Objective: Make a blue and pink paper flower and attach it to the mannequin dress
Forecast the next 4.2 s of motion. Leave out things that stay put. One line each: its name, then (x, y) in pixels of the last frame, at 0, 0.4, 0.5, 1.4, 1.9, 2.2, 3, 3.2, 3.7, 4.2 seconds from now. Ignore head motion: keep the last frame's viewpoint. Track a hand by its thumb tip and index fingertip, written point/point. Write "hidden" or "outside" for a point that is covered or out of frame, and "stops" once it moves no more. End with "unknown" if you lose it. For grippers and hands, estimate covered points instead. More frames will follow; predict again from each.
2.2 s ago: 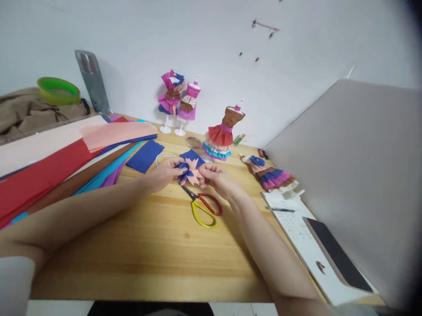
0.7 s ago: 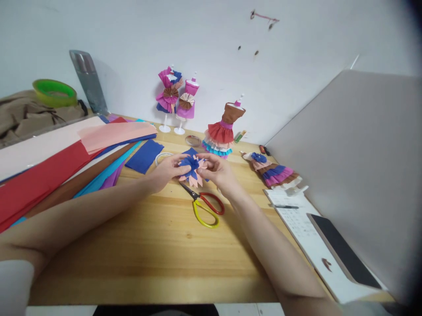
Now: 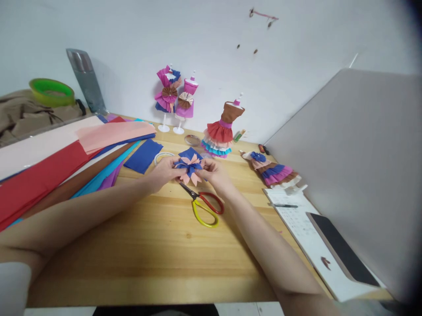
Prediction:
blue and pink paper flower: (189, 169) (188, 170) (189, 168) (188, 172) (180, 196) (179, 209) (177, 219) (176, 220) (175, 219) (178, 216)
left hand: (195, 171)/(189, 173) (194, 174)/(185, 176) (192, 173)/(185, 176) (188, 167)/(181, 178) (183, 202)/(180, 204) (183, 207)/(177, 217) (176, 217)/(173, 226) (177, 216)/(172, 223) (178, 213)/(177, 218) (175, 211)/(177, 216)
right hand: (192, 171)/(199, 171) (192, 172)/(194, 163) (190, 174)/(194, 155) (193, 172)/(192, 175) (187, 197)/(183, 199) (190, 207)/(184, 209) (183, 221)/(180, 221) (184, 220)/(180, 224) (183, 222)/(180, 224) (186, 217)/(183, 221)

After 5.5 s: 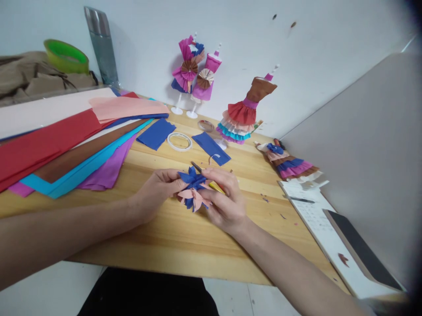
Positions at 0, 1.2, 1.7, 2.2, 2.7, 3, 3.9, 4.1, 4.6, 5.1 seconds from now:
blue and pink paper flower: (194, 189) (195, 189) (199, 188) (197, 188) (197, 184) (197, 183) (196, 180) (195, 181) (191, 185) (192, 186)
left hand: (197, 181)/(191, 195) (199, 184)/(194, 193) (198, 193)/(193, 195) (196, 196)/(193, 197) (204, 202)/(200, 188) (199, 187)/(195, 194) (195, 180)/(191, 194) (194, 178)/(192, 193) (195, 180)/(189, 200) (194, 181)/(188, 198)
right hand: (202, 195)/(196, 197) (198, 191)/(200, 188) (200, 186)/(202, 187) (197, 186)/(195, 182) (198, 184)/(197, 179) (201, 181)/(196, 180) (212, 175)/(216, 168) (205, 182)/(204, 179) (198, 183)/(196, 186) (193, 189)/(195, 187)

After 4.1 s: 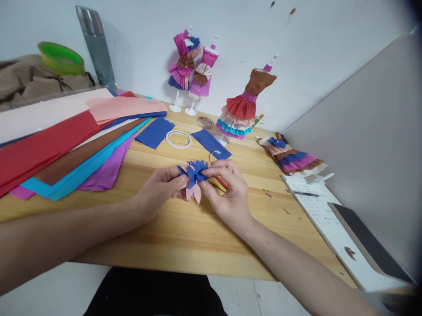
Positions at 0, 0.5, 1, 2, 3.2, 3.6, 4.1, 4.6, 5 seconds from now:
blue and pink paper flower: (194, 179) (190, 183) (191, 183) (190, 185) (190, 187) (191, 189) (190, 189) (189, 186) (188, 186)
left hand: (192, 176)/(192, 191) (194, 177)/(188, 198) (193, 179)/(188, 197) (194, 180)/(186, 201) (191, 193)/(187, 203) (192, 192)/(186, 206) (193, 193)/(192, 203) (191, 192)/(190, 202) (193, 192)/(189, 201)
right hand: (204, 179)/(203, 176) (198, 181)/(196, 183) (192, 186)/(194, 185) (196, 186)/(196, 189) (198, 186)/(195, 189) (197, 187)/(199, 192) (201, 185)/(200, 191) (198, 186)/(196, 191) (195, 186)/(194, 192)

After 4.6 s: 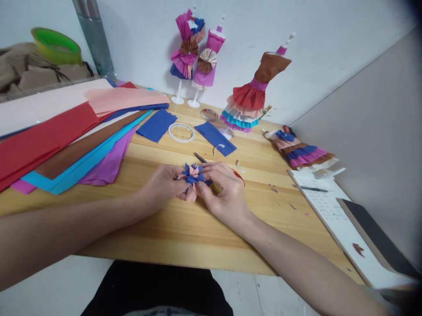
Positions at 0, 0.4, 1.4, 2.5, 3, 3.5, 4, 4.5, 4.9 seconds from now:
blue and pink paper flower: (192, 180) (191, 180) (186, 175) (193, 177) (196, 183) (202, 181) (197, 180) stops
left hand: (195, 186)/(193, 196) (196, 187)/(192, 196) (195, 176)/(190, 184) (197, 181)/(187, 189) (201, 185)/(189, 196) (207, 189)/(197, 199) (203, 187)/(198, 192) (197, 182)/(187, 188) (197, 180)/(195, 188)
right hand: (202, 180)/(199, 186) (199, 180)/(198, 186) (193, 189)/(179, 178) (210, 171)/(200, 167) (197, 181)/(194, 166) (199, 180)/(194, 168) (198, 184)/(195, 162) (201, 176)/(200, 166) (199, 176)/(199, 170)

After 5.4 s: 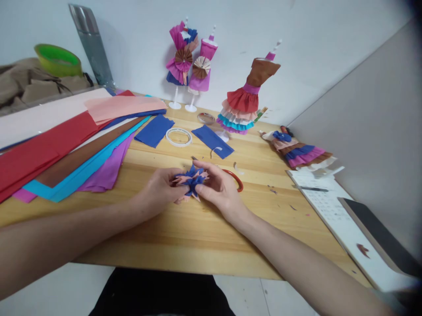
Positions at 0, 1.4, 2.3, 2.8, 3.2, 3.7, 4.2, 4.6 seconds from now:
blue and pink paper flower: (193, 182) (200, 175) (191, 178) (185, 173) (185, 175) (177, 165) stops
red and yellow handled scissors: (228, 175) hidden hidden (215, 179) (222, 160) (215, 182) (210, 188) (210, 187)
left hand: (193, 189)/(191, 191) (190, 179)/(183, 188) (191, 178)/(184, 181) (191, 178)/(190, 174) (186, 181)/(186, 182) (177, 171)/(177, 165) (178, 169)/(181, 162) (181, 171)/(185, 164)
right hand: (193, 187)/(193, 167) (198, 178)/(205, 180) (192, 186)/(195, 185) (219, 183)/(220, 178) (220, 171)/(218, 152) (225, 167)/(198, 186) (210, 175)/(196, 193) (208, 174)/(195, 192)

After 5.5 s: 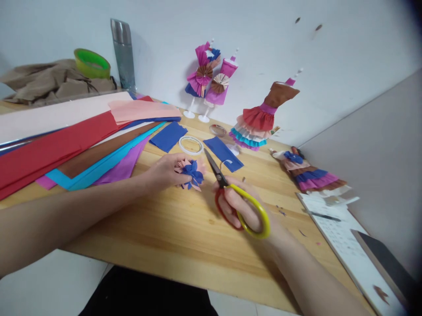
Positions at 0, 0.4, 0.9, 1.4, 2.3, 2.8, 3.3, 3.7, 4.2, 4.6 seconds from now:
blue and pink paper flower: (192, 174) (197, 177) (199, 182) (200, 199) (203, 196) stops
left hand: (192, 181)/(195, 174) (194, 185)/(194, 180) (199, 178)/(195, 185) (205, 171)/(212, 192) (207, 188)/(213, 184) (206, 195)/(213, 182) (206, 195)/(215, 185) (202, 195)/(216, 184) stops
right hand: (220, 187)/(215, 193) (219, 196)/(215, 182) (227, 196)/(222, 190) (209, 195)/(206, 199) (204, 202)/(209, 203) (212, 192)/(215, 199) (213, 193)/(216, 202) (217, 184)/(218, 197) (217, 197)/(206, 193) (210, 190)/(215, 197)

